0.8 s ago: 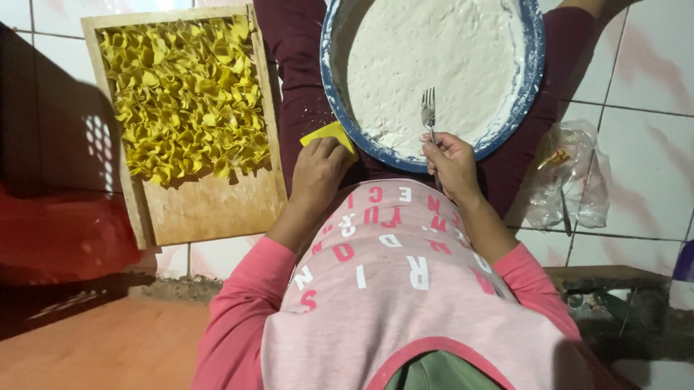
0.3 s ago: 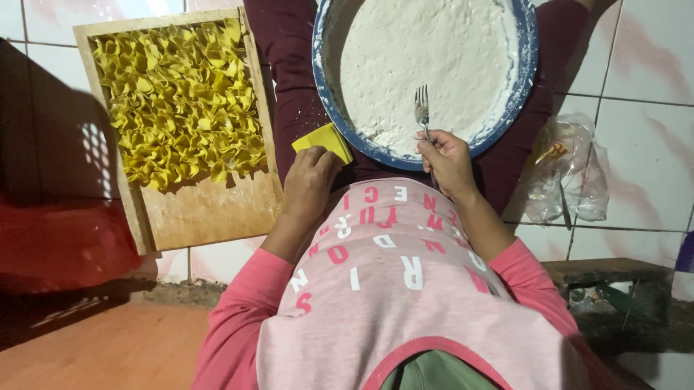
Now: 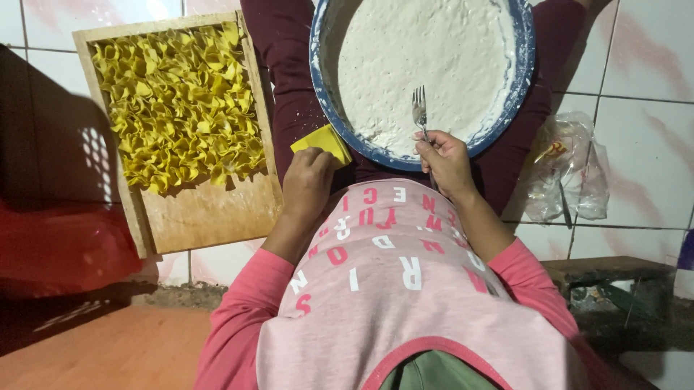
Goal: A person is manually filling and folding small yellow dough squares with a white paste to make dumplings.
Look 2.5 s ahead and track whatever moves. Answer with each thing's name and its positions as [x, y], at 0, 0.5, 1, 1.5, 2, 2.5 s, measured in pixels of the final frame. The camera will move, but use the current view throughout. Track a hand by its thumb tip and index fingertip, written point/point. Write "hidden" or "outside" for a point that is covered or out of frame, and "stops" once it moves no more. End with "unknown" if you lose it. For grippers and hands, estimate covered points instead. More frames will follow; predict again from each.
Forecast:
metal fork: [421, 118] [416, 120] [409, 124] [391, 131] [399, 145] [400, 150]
yellow dough square: [322, 145] [321, 148] [277, 132] [326, 149] stops
left hand: [335, 161]/[334, 165] [312, 149]/[316, 153] [245, 131]/[257, 121] [314, 142]/[316, 149] [312, 142]/[318, 138] [313, 142]/[318, 138]
right hand: [418, 142]/[416, 136] [414, 142]/[412, 138] [422, 143]/[416, 136] [414, 135]/[400, 132] [427, 145]/[412, 147] [423, 152]/[413, 155]

